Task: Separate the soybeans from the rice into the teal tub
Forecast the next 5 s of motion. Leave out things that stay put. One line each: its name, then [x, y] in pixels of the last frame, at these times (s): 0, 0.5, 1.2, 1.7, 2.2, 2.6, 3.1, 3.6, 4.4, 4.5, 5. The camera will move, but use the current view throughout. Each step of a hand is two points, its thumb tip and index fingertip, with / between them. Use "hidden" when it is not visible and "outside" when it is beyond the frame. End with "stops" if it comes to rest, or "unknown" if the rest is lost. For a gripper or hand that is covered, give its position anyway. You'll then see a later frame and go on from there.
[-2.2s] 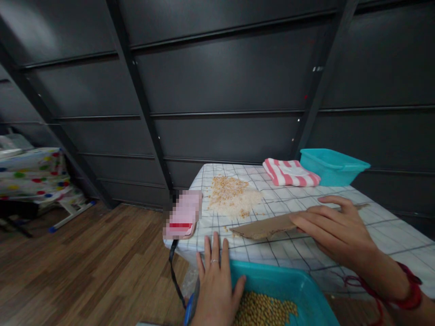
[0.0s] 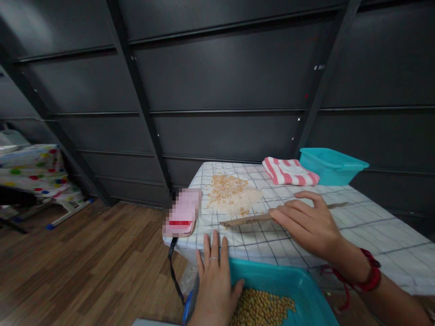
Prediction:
brown cardboard strip: [275, 216] [265, 221] [271, 227] [268, 221] [269, 224] [267, 224] [276, 230] [303, 224] [292, 207] [293, 211] [287, 210]
right hand: [281, 216]/[272, 215] [271, 226]/[260, 223] [280, 231]/[267, 229] [274, 223]/[264, 221] [278, 226]/[266, 224] [274, 225]/[263, 224] [287, 230]/[274, 231] [321, 218]/[305, 223] [295, 202]/[287, 201] [299, 204]/[289, 204] [293, 205]/[282, 204]

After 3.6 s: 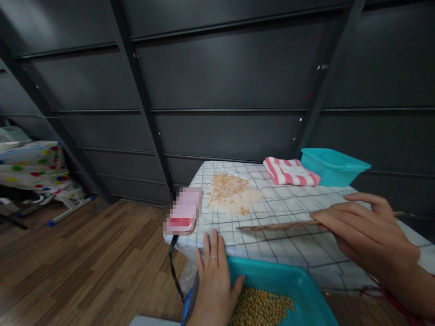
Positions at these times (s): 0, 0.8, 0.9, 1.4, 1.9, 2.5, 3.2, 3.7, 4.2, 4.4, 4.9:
brown cardboard strip: [307, 224] [296, 207] [297, 210] [290, 209] [285, 216] [282, 216] [280, 217] [281, 221] [284, 227] [283, 222] [284, 228]
right hand: [326, 217]/[310, 223] [299, 202]/[290, 200] [303, 204]/[293, 203] [297, 204]/[286, 203] [295, 213]/[285, 215] [288, 214]/[280, 214] [288, 215]/[278, 214] [292, 219]/[280, 219] [299, 226]/[284, 227] [297, 224]/[283, 224] [299, 228]/[285, 228]

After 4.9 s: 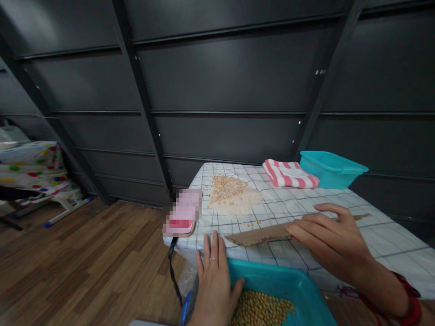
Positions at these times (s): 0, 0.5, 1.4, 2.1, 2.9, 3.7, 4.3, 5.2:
brown cardboard strip: [285, 231] [284, 231] [289, 236] [321, 235] [321, 217] [315, 221] [312, 226] [313, 233]
right hand: [300, 231]/[287, 231] [294, 231]/[284, 230] [303, 237]/[289, 240] [342, 232]/[320, 235] [326, 212]/[309, 211] [321, 216]/[307, 217] [324, 219]/[306, 222] [326, 232]/[306, 230]

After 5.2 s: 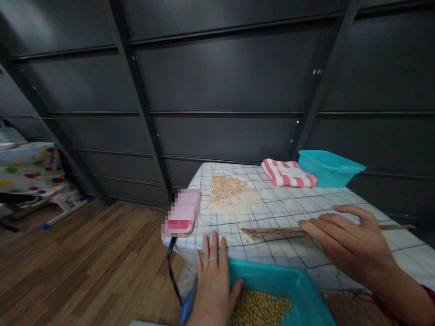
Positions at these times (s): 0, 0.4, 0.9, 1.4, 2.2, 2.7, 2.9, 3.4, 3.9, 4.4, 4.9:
brown cardboard strip: [307, 230] [307, 233] [308, 237] [318, 241] [274, 212] [262, 220] [272, 217] [273, 204] [272, 176] [282, 173] [280, 174]
left hand: [230, 279]/[222, 240] [230, 280]/[222, 240] [229, 278]/[222, 240] [229, 278]/[223, 239] [228, 278]/[221, 239] [226, 280]/[219, 240] [226, 280]/[219, 240] [227, 279]/[221, 241] [234, 281]/[226, 237] [248, 280]/[233, 239] [251, 271]/[232, 238]
right hand: [319, 229]/[300, 228] [318, 230]/[300, 230] [323, 236]/[303, 240] [343, 254]/[317, 250] [277, 205]/[266, 205] [267, 232]/[255, 225] [279, 229]/[266, 224] [276, 199]/[268, 199] [275, 169]/[264, 170] [286, 172]/[270, 169] [286, 172]/[269, 168]

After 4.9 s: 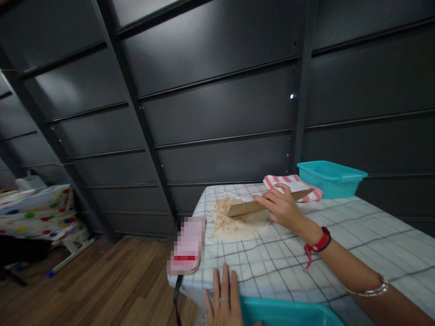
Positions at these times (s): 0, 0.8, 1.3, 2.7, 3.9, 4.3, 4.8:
brown cardboard strip: [264, 204] [258, 208] [261, 215] [258, 223] [252, 233] [267, 230] [263, 231]
left hand: [253, 310]/[232, 272] [247, 313]/[229, 272] [249, 317]/[234, 272] [245, 325]/[232, 273] [237, 325]/[227, 273] [236, 323]/[226, 274] [234, 321]/[226, 273]
right hand: [268, 201]/[253, 198] [265, 204]/[252, 205] [270, 210]/[255, 211] [262, 221]/[251, 222] [263, 230]/[256, 235] [283, 223]/[272, 229] [271, 228]/[262, 230]

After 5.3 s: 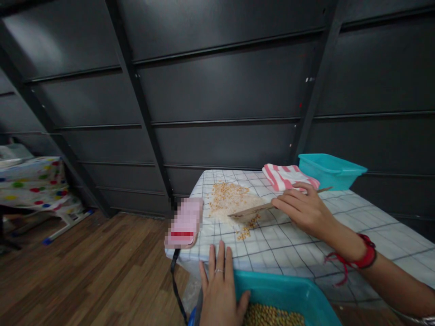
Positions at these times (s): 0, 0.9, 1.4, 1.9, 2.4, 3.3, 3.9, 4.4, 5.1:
brown cardboard strip: [275, 206] [283, 214] [287, 216] [298, 222] [300, 226] [280, 222] [286, 226] [285, 227] [281, 234]
right hand: [284, 203]/[271, 205] [295, 215]/[283, 218] [302, 217]/[291, 219] [314, 222]/[300, 225] [319, 229]/[303, 233] [292, 221]/[282, 225] [303, 224]/[290, 228] [305, 225]/[291, 229] [299, 234]/[288, 237]

